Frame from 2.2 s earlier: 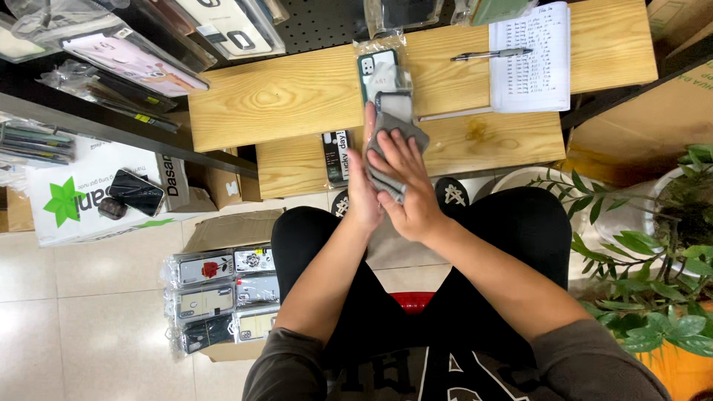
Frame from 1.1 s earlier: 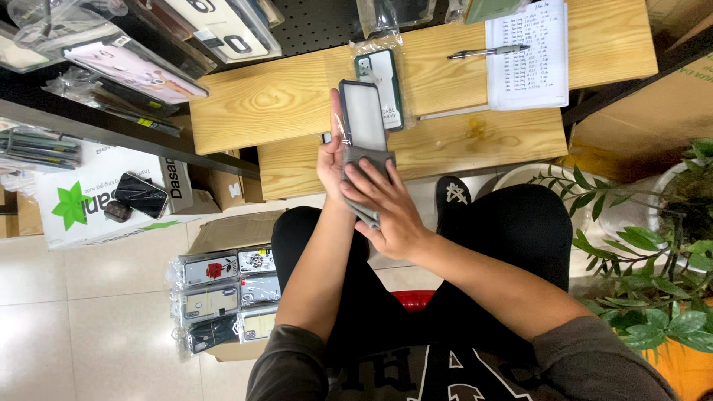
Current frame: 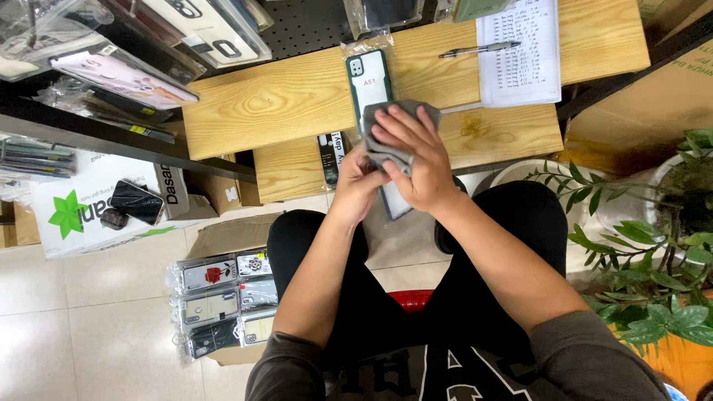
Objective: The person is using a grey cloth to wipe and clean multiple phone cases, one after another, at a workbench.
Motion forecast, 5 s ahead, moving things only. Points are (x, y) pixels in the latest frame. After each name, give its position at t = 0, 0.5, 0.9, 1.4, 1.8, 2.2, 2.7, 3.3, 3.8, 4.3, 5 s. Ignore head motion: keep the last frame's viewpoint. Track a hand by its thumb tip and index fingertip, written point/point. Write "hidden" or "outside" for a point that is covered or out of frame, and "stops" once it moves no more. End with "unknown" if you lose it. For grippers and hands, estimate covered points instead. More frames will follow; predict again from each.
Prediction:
grey cleaning cloth: (399, 131) (388, 145) (428, 131) (393, 131) (389, 145) (397, 138) (425, 126) (429, 129) (385, 140) (391, 159) (418, 145)
navy-edged clear A51 phone case in plastic bag: (392, 178) (381, 169) (372, 161) (384, 184) (378, 197) (384, 195) (383, 184) (392, 195) (375, 204) (371, 219) (372, 185)
left hand: (393, 177)/(393, 147) (385, 167)/(393, 164) (372, 163)/(370, 117) (375, 180)/(372, 120) (381, 177)/(380, 129) (382, 187)/(390, 139) (379, 185)/(380, 114) (388, 190)/(387, 117) (383, 188)/(391, 142) (376, 205)/(391, 162) (333, 140)/(355, 113)
right hand: (381, 161)/(372, 128) (363, 180)/(349, 150) (456, 115)/(439, 123) (386, 163)/(379, 121) (362, 202)/(344, 164) (394, 156)/(380, 127) (431, 142)/(421, 109) (448, 107)/(427, 110) (374, 191)/(357, 150) (367, 215)/(343, 172) (436, 130)/(421, 124)

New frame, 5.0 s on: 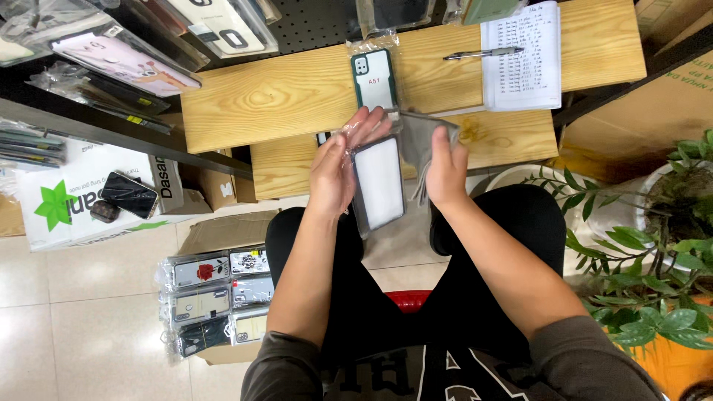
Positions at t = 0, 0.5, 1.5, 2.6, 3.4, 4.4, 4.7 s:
grey cleaning cloth: (423, 145) (401, 145) (387, 149) (410, 159) (392, 154) (367, 165) (371, 164)
navy-edged clear A51 phone case in plastic bag: (379, 183) (389, 201) hidden (358, 149) (345, 131) (347, 118) (359, 123)
left hand: (341, 136)/(364, 109) (342, 150)/(398, 133) (394, 174)/(394, 148) (324, 124)/(326, 114) (338, 116)/(333, 111) (317, 116)/(344, 110) (324, 125)/(363, 121)
right hand: (442, 130)/(427, 124) (391, 184)/(363, 147) (378, 194)/(356, 156) (420, 132)/(417, 143) (391, 163)/(380, 134) (344, 224)/(329, 190) (347, 209)/(333, 175)

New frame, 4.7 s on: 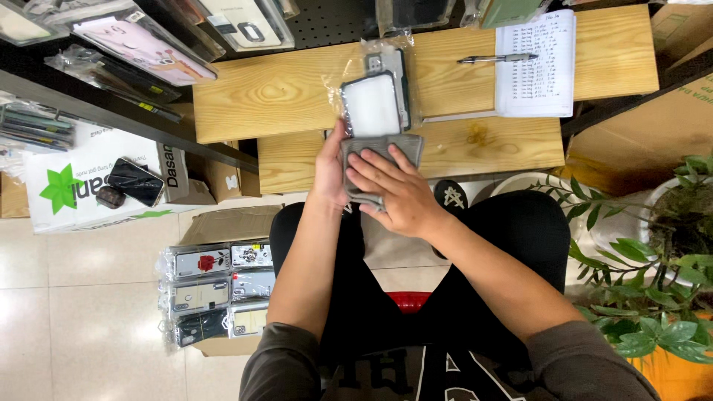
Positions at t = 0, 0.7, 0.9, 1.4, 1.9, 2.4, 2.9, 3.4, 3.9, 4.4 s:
grey cleaning cloth: (382, 162) (446, 125) (424, 134) (380, 169) (452, 123) (386, 159) (437, 113) (439, 117) (443, 134) (427, 148)
navy-edged clear A51 phone case in plastic bag: (372, 120) (398, 160) (366, 139) (375, 123) (418, 170) (378, 125) (412, 167) (414, 161) (361, 108) (365, 119)
left hand: (337, 120)/(375, 119) (395, 159)/(409, 154) (358, 127)/(380, 123) (360, 126)/(368, 104) (416, 156)/(423, 123) (345, 132)/(380, 126) (413, 157)/(428, 135) (413, 179)/(419, 129) (376, 139)/(357, 108) (402, 133)/(383, 119)
right hand: (356, 205)/(344, 171) (466, 117)/(449, 117) (424, 146)/(410, 120) (375, 203)/(363, 170) (465, 113)/(451, 101) (365, 206)/(354, 167) (415, 155)/(416, 104) (425, 153)/(418, 113) (466, 106)/(451, 115) (435, 137)/(416, 135)

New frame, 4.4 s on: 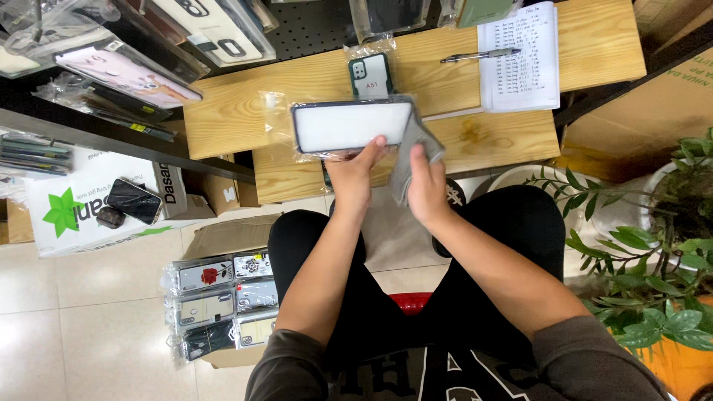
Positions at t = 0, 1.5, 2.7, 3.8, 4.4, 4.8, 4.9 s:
grey cleaning cloth: (413, 150) (411, 139) (469, 113) (451, 121) stops
navy-edged clear A51 phone case in plastic bag: (351, 126) (362, 115) (358, 104) (373, 93) stops
left hand: (388, 137)/(369, 125) (360, 129)/(349, 132) (351, 124)/(344, 97) (389, 140)/(378, 97) (386, 138)/(375, 97) (388, 138)/(372, 97) (387, 138)/(369, 98)
right hand: (420, 140)/(403, 139) (401, 147)/(399, 133) (503, 83)/(488, 89) (485, 85)/(474, 96) stops

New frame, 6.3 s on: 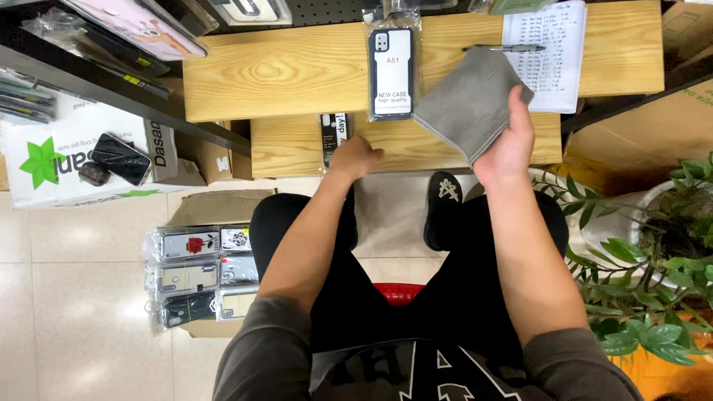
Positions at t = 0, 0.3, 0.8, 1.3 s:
grey cleaning cloth: (470, 104) (467, 112) (460, 109) (495, 105)
black 'Lucky day' phone case in plastic bag: (334, 136) (334, 138) (337, 140) (430, 170)
left hand: (382, 154)/(371, 166) (358, 153)/(338, 146) (353, 150)/(322, 143) (426, 194)/(409, 178)
right hand: (515, 84)/(491, 76) (476, 98)/(482, 92) (467, 95)/(471, 90) (508, 86)/(513, 80)

